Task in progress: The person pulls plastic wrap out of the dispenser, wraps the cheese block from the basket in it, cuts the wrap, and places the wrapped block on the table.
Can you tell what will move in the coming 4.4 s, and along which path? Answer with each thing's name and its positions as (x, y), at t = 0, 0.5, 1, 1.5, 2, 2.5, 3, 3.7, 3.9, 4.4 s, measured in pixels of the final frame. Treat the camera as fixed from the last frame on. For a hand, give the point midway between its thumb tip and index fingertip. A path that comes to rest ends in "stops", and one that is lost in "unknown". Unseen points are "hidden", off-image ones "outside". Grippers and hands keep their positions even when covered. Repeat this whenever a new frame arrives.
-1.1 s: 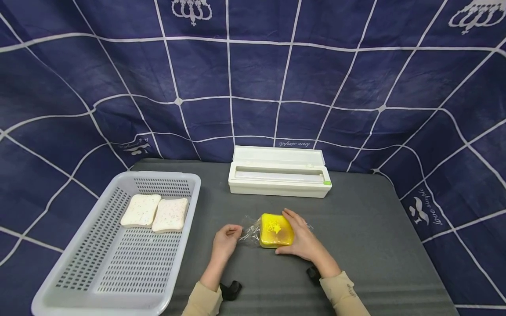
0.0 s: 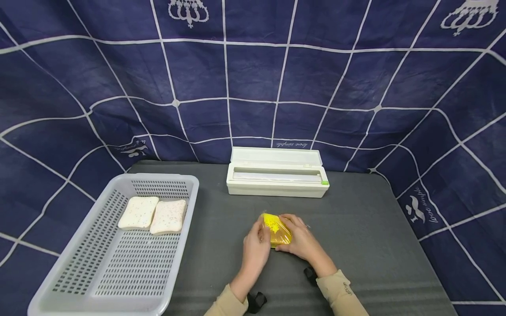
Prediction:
left hand: (264, 226) (277, 241) (277, 240) (266, 225) (260, 221) (262, 233) stops
right hand: (275, 234) (276, 233) (275, 234) (275, 236) (275, 235) (274, 235) (308, 222) (307, 233) (308, 226) (280, 229)

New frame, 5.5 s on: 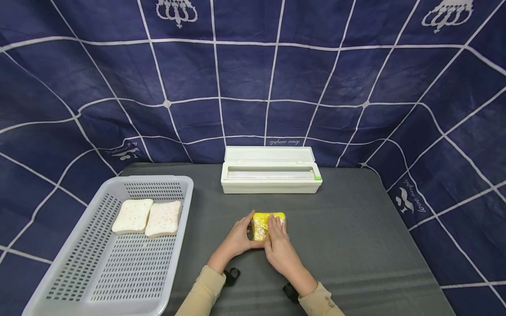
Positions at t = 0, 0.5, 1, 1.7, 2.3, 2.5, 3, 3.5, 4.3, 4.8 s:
yellow cheese block in plastic wrap: (269, 226) (269, 228) (272, 225) (274, 234) (279, 231) (307, 221) (339, 221) (339, 221) (338, 213) (338, 213)
left hand: (257, 229) (244, 222) (251, 218) (250, 239) (241, 229) (240, 227) (241, 221) (241, 218) (248, 193) (234, 175)
right hand: (266, 229) (289, 221) (287, 217) (285, 234) (285, 232) (314, 223) (350, 225) (349, 223) (288, 195) (305, 178)

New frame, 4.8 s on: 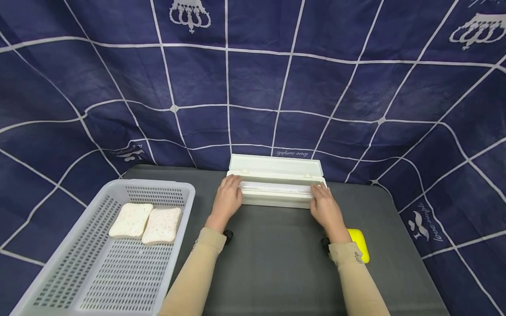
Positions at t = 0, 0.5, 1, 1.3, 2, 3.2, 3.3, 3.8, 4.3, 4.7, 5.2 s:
clear plastic wrap sheet: hidden hidden (278, 183) (279, 180) (282, 169) (285, 155) (286, 153) (288, 152) (288, 170) (284, 195) (276, 232)
left hand: (237, 185) (236, 183) (236, 180) (235, 173) (234, 154) (233, 122) (233, 120) (232, 115) (224, 142) (214, 198) (211, 258)
right hand: (312, 193) (316, 193) (317, 185) (321, 179) (330, 163) (350, 133) (353, 132) (365, 130) (367, 161) (358, 213) (336, 266)

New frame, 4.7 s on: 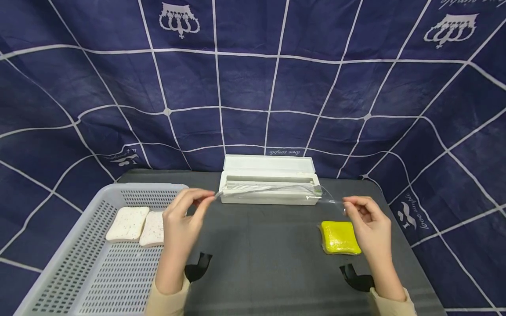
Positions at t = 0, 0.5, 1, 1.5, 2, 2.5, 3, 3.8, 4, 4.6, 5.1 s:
clear plastic wrap sheet: (275, 190) (270, 227) (270, 236) stops
left hand: (209, 196) (208, 254) (218, 279) (220, 289) (220, 287) (217, 287) (214, 286) (189, 262) (135, 237) (144, 224) (152, 233)
right hand: (346, 204) (328, 256) (322, 276) (319, 283) (318, 286) (317, 286) (320, 280) stops

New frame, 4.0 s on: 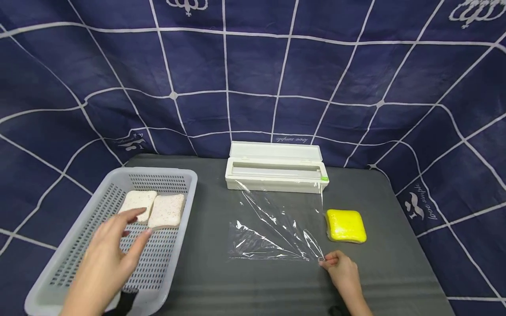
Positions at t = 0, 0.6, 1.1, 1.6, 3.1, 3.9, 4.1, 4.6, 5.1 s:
pinkish-white speckled cheese block: (166, 212) (168, 211) (168, 210) (162, 202) (282, 217) (277, 215) (277, 217) (279, 223) (280, 223)
left hand: (144, 223) (152, 209) (160, 217) (149, 206) (273, 219) (274, 222) (275, 220) (275, 221) (271, 225)

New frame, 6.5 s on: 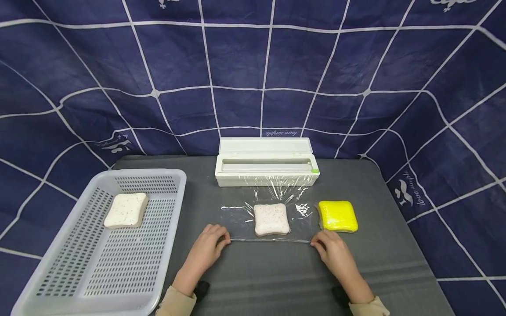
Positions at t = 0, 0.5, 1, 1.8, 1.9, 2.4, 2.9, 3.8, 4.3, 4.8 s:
pinkish-white speckled cheese block: (271, 219) (271, 219) (271, 219) (271, 219) (271, 219) (271, 219) (269, 217) (271, 201) (269, 192) (268, 189)
clear plastic wrap sheet: (269, 213) (269, 210) (267, 209) (266, 209) (266, 209) (265, 210) (266, 208) (270, 197) (269, 190) (268, 187)
left hand: (225, 246) (223, 235) (221, 224) (221, 223) (222, 222) (248, 238) (252, 239) (252, 206) (249, 192) (248, 187)
right hand: (312, 249) (310, 234) (306, 226) (302, 226) (303, 225) (288, 239) (284, 237) (285, 204) (283, 192) (283, 186)

